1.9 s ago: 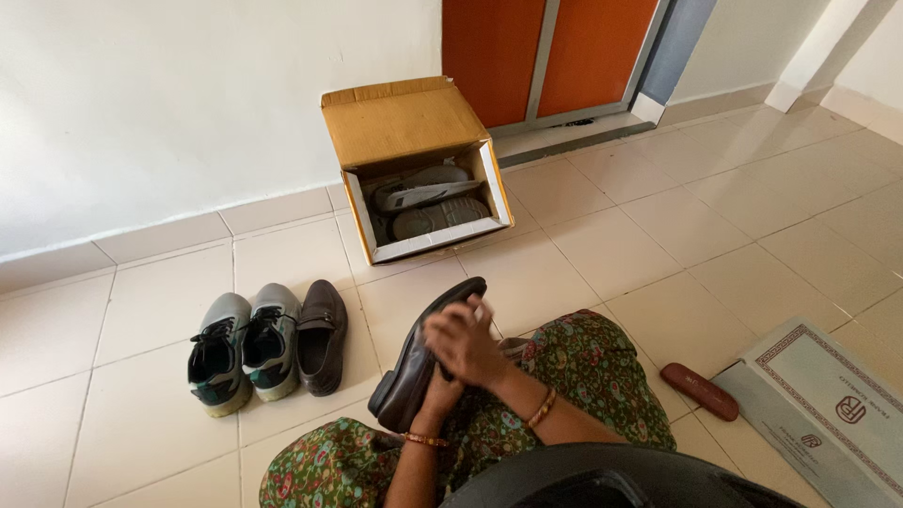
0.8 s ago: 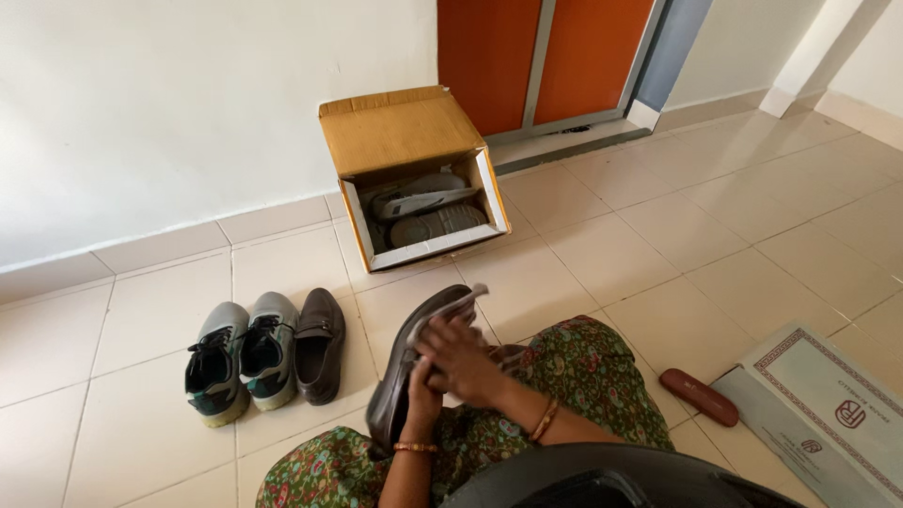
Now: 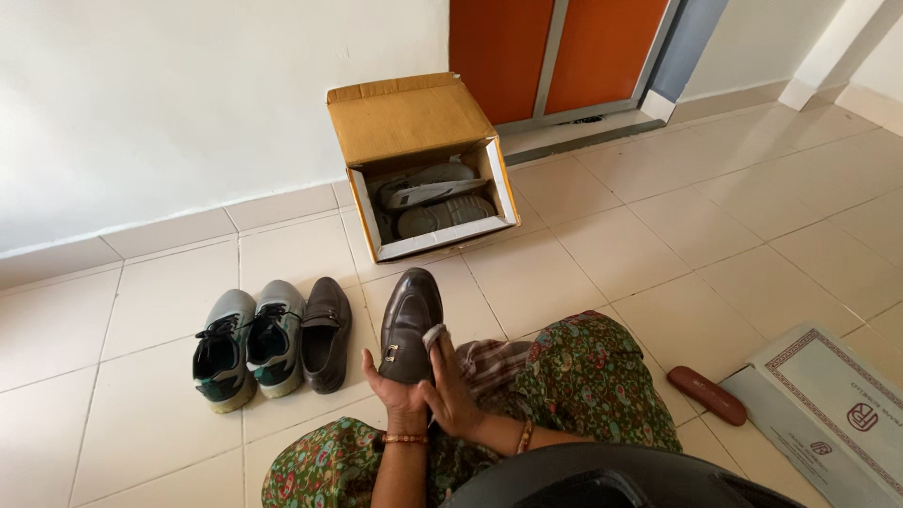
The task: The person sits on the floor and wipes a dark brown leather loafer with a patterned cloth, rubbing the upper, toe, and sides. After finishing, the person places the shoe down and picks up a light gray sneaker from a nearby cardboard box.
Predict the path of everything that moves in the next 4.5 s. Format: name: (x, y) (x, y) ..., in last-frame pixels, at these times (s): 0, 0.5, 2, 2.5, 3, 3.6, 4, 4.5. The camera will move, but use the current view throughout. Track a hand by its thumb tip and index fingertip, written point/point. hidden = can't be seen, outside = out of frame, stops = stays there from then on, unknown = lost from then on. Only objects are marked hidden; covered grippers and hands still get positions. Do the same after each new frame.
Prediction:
dark brown leather loafer: (411, 339) (422, 352) (396, 354) (387, 343) (404, 347) (410, 348) (407, 350) (399, 345)
brown and white plaid cloth: (483, 364) (473, 370) (432, 390) (464, 376) (477, 363) (487, 358) (481, 359) (477, 365)
left hand: (363, 352)/(402, 329) (375, 348)/(416, 327) (358, 352)/(394, 331) (345, 362)/(375, 340) (371, 353)/(402, 333) (373, 356)/(406, 334) (374, 359)/(403, 338) (360, 360)/(393, 337)
right hand: (424, 383)/(434, 336) (407, 307)/(413, 281) (395, 329)/(401, 279) (396, 391)/(407, 344) (406, 370)/(412, 326) (405, 332)/(412, 290) (407, 357)/(418, 315) (416, 392)/(432, 349)

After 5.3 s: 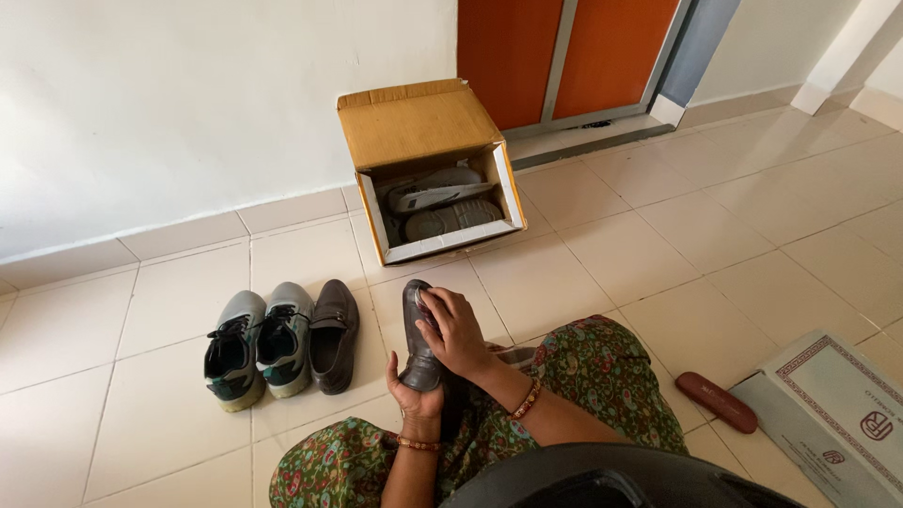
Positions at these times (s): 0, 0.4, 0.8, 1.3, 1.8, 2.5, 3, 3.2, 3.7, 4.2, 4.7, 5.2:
brown and white plaid cloth: (506, 360) (493, 363) (492, 363) (499, 355) (489, 364) (498, 362) (500, 360) (510, 356) (497, 361) (505, 360) stops
left hand: (391, 355)/(418, 339) (373, 358)/(402, 340) (367, 357)/(404, 336) (373, 355)/(404, 329) (368, 361)/(400, 339) (379, 353)/(407, 329) (385, 354)/(413, 329) (396, 351)/(411, 327) (393, 348)/(413, 328) (391, 344)/(426, 327) (389, 345)/(432, 324) (384, 348)/(425, 325)
right hand: (418, 323)/(424, 291) (422, 394)/(422, 359) (430, 420)/(430, 366) (404, 330)/(403, 290) (411, 391)/(416, 343) (412, 363)/(412, 324) (421, 390)/(406, 343) (417, 341)/(412, 299) (425, 369)/(420, 337) (425, 379)/(415, 350) (439, 386)/(429, 352) (440, 377)/(429, 354)

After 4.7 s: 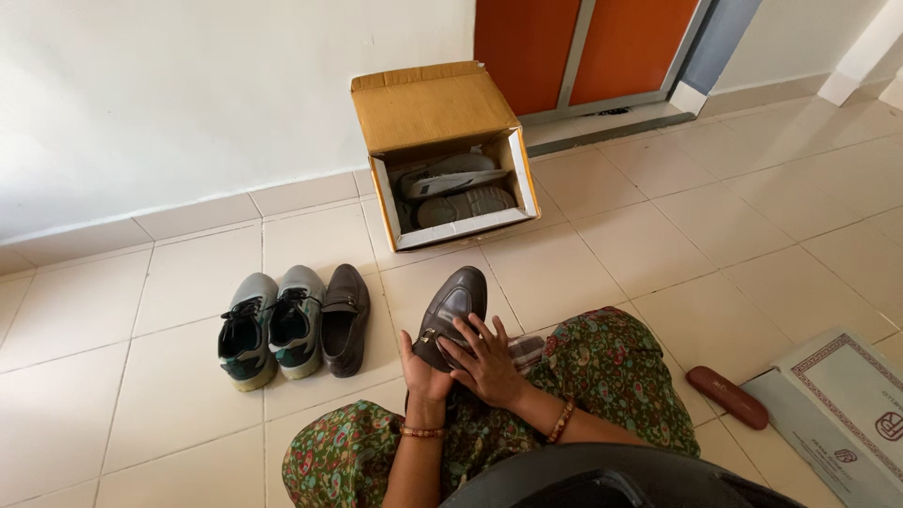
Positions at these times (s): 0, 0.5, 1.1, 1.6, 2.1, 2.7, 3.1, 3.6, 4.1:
left hand: (400, 331)/(443, 311) (395, 333)/(437, 312) (402, 332)/(438, 309) (399, 336)/(438, 315) (388, 337)/(427, 314) (398, 338)/(426, 309) (380, 341)/(431, 320) (367, 339)/(422, 308) (388, 328)/(432, 305)
right hand: (450, 373)/(441, 338) (451, 364)/(440, 341) (423, 355)/(431, 327) (433, 349)/(446, 332) (445, 369)/(446, 343) (410, 379)/(406, 336) (424, 403)/(415, 354) (444, 393)/(429, 350) (444, 344)/(440, 298)

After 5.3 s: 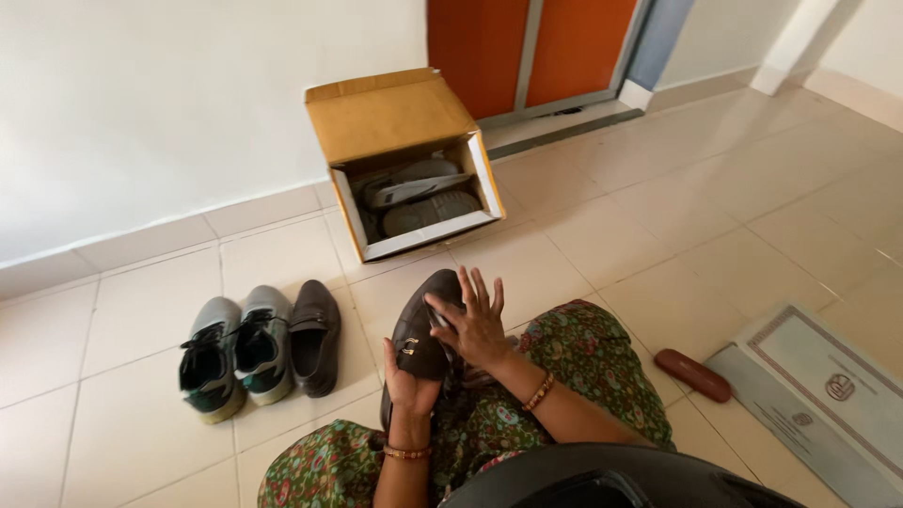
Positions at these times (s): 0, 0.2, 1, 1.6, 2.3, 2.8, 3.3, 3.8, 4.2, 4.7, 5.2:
dark brown leather loafer: (420, 340) (423, 340) (420, 337) (428, 347) (411, 366) (404, 363) (405, 366) (394, 366) stops
brown and white plaid cloth: (463, 364) (501, 350) (500, 348) (483, 366) (473, 304) (475, 358) (475, 309) (475, 368) (471, 298) (483, 297) (472, 365)
left hand: (386, 340)/(421, 317) (382, 342)/(421, 317) (374, 341)/(415, 317) (384, 338)/(430, 315) (411, 347)/(430, 331) (430, 348)/(440, 331) (422, 348)/(433, 328) (425, 348)/(427, 334) (428, 350)/(428, 328) (442, 354)/(438, 333) (423, 352)/(428, 339)
right hand: (434, 335)/(430, 298) (430, 349)/(419, 310) (438, 352)/(428, 305) (439, 327)/(431, 285) (416, 353)/(407, 325) (446, 303)/(443, 283) (407, 348)/(400, 330) (435, 312)/(422, 298) (414, 335)/(413, 328) (430, 315)/(429, 309) (456, 298)/(455, 289)

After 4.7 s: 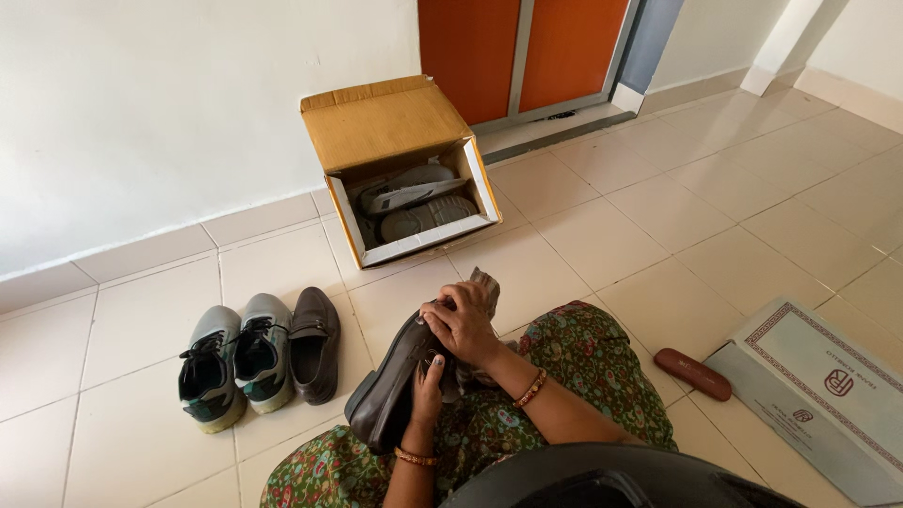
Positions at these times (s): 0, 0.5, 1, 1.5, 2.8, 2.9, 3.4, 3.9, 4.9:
dark brown leather loafer: (397, 371) (394, 369) (404, 345) (370, 352) (381, 353) (381, 352) (382, 352) (381, 350) (406, 356)
brown and white plaid cloth: (478, 299) (470, 367) (457, 365) (449, 362) (462, 352) (467, 358) (472, 361) (468, 370) (500, 317)
left hand: (439, 357)/(435, 338) (421, 357)/(425, 344) (377, 357)/(399, 335) (372, 355)/(378, 344) (379, 349)/(387, 344) (380, 350)/(388, 344) (378, 351)/(388, 343) (378, 349)/(386, 344) (448, 364)/(440, 347)
right hand: (426, 318)/(425, 313) (452, 301)/(451, 292) (450, 309)/(448, 305) (455, 339)/(458, 321) (481, 298)/(467, 300) (486, 292)/(474, 298) (503, 277)/(489, 316) (508, 361)/(521, 347) (527, 262)/(504, 261)

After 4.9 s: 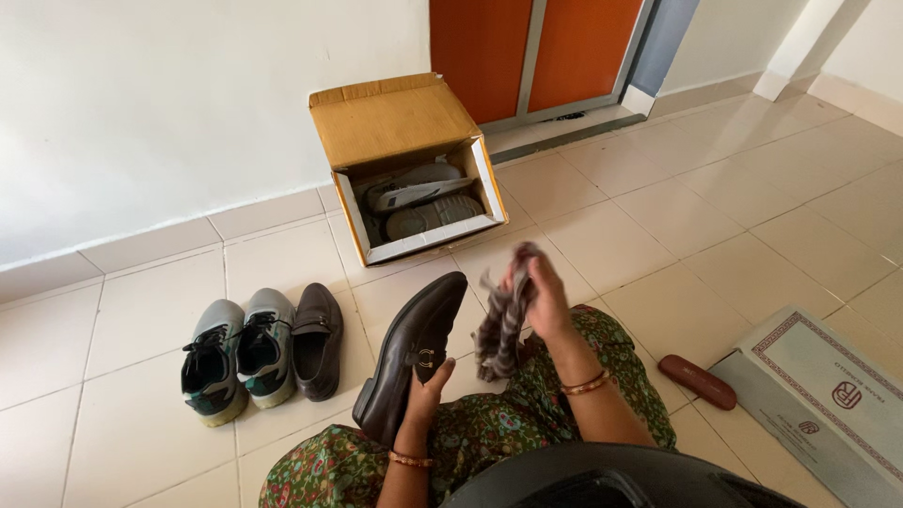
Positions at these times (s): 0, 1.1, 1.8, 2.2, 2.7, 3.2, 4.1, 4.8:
dark brown leather loafer: (408, 354) (411, 367) (412, 372) (415, 368) (410, 375) (410, 369) (413, 370) (406, 374)
brown and white plaid cloth: (504, 319) (486, 365) (497, 360) (465, 363) (497, 360) (481, 360) (479, 360) (474, 374)
left hand: (450, 364)/(442, 347) (463, 373)/(460, 358) (459, 355)/(451, 340) (471, 375)/(459, 345) (471, 380)/(454, 347) (469, 372)/(445, 339) (463, 376)/(451, 345) (453, 384)/(443, 357)
right hand: (533, 264)/(510, 263) (433, 328)/(428, 326) (420, 343)/(417, 340) (447, 308)/(445, 305) (416, 357)/(415, 351) (466, 297)/(467, 289) (467, 301)/(466, 295) (440, 320)/(439, 312)

